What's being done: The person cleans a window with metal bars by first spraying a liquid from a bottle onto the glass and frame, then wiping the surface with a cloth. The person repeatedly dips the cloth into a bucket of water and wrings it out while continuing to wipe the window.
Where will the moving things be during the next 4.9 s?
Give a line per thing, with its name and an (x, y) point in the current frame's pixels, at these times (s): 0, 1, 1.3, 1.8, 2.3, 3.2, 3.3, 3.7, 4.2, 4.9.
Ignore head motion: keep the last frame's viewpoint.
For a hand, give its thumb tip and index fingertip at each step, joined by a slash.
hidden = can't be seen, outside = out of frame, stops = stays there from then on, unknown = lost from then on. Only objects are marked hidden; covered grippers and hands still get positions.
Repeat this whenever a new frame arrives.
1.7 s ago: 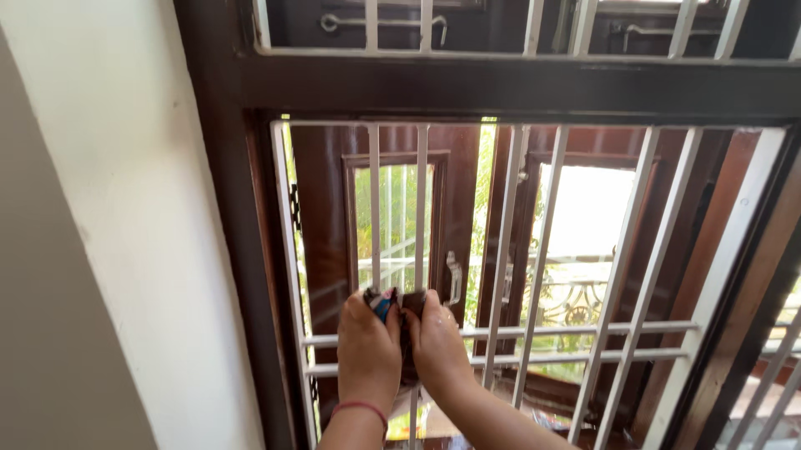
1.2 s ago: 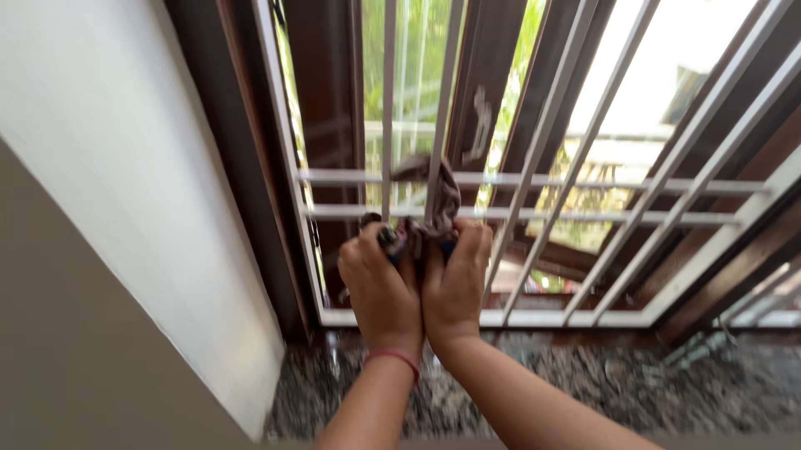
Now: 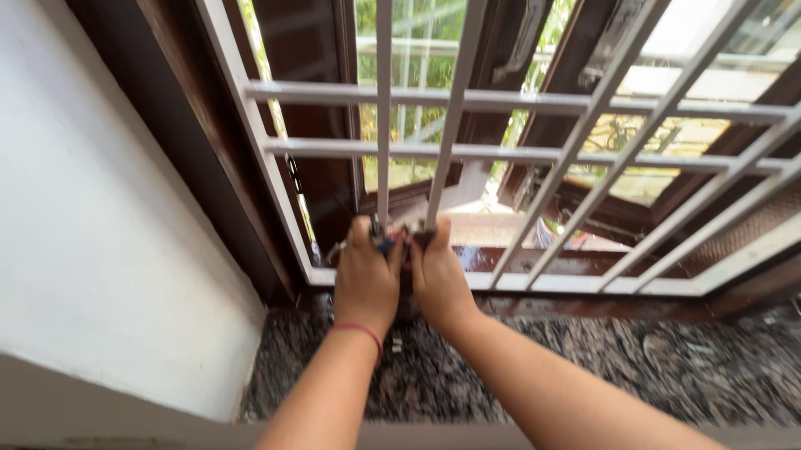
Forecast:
brown printed cloth: (403, 245) (670, 220) outside outside outside outside outside outside outside outside
left hand: (403, 233)/(369, 218) (632, 240)/(606, 185) outside outside outside outside outside outside outside (758, 140)/(746, 142)
right hand: (416, 241)/(432, 220) (694, 165)/(716, 150) outside outside outside outside outside outside outside outside

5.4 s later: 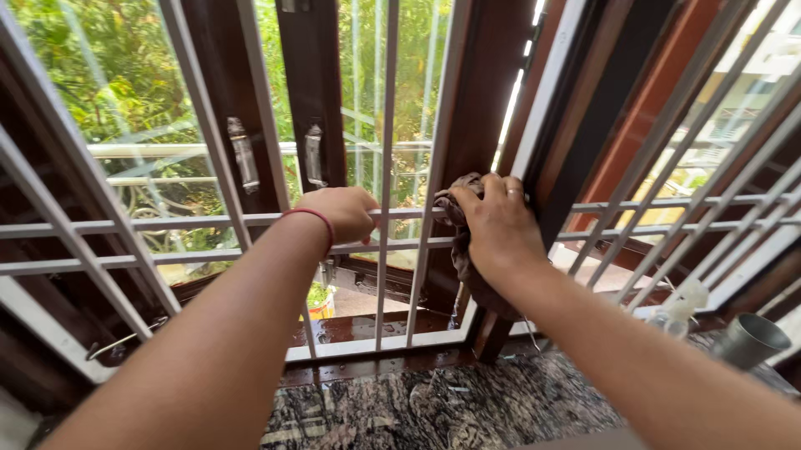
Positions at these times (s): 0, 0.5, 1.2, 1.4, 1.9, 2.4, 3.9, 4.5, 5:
brown printed cloth: (468, 244) (467, 255) (429, 229) (446, 229) (391, 276) (399, 304) (340, 268) (340, 229) (345, 219)
left hand: (371, 223)/(377, 236) (367, 230)/(376, 228) (357, 222)/(376, 204) (363, 214)/(379, 191) (366, 227)/(378, 222) (377, 255)/(380, 218) (316, 226)/(306, 187) (304, 225)/(309, 181) (296, 226)/(307, 193)
right hand: (489, 224)/(454, 186) (499, 224)/(448, 189) (449, 232)/(430, 191) (461, 238)/(457, 196) (387, 241)/(388, 198) (400, 255)/(406, 209) (322, 227)/(327, 193) (371, 236)/(342, 190) (354, 232)/(339, 190)

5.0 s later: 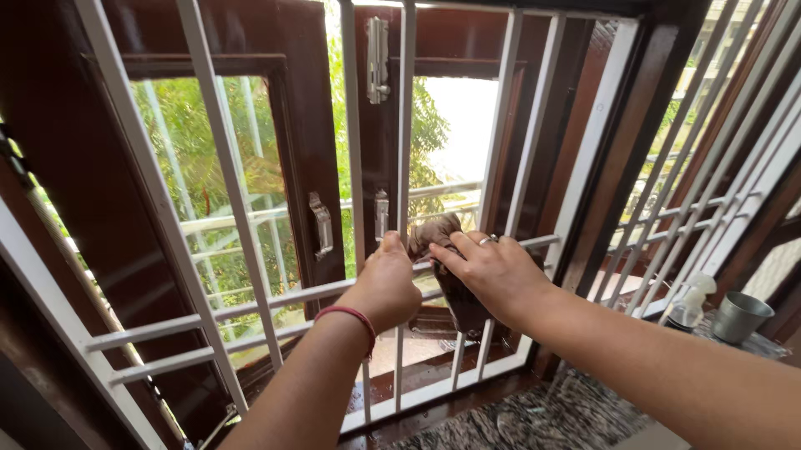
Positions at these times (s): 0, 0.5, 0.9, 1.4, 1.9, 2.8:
brown printed cloth: (451, 269) (433, 296) (422, 293) (411, 296) (288, 324) (387, 344)
left hand: (401, 284)/(397, 253) (401, 278)/(396, 248) (399, 282)/(386, 251) (400, 262)/(377, 255) (340, 293)/(337, 274) (359, 278)/(351, 266)
right hand: (463, 279)/(438, 244) (452, 281)/(415, 253) (444, 281)/(415, 249) (424, 325)/(394, 278) (338, 211)/(335, 203) (351, 203)/(350, 236)

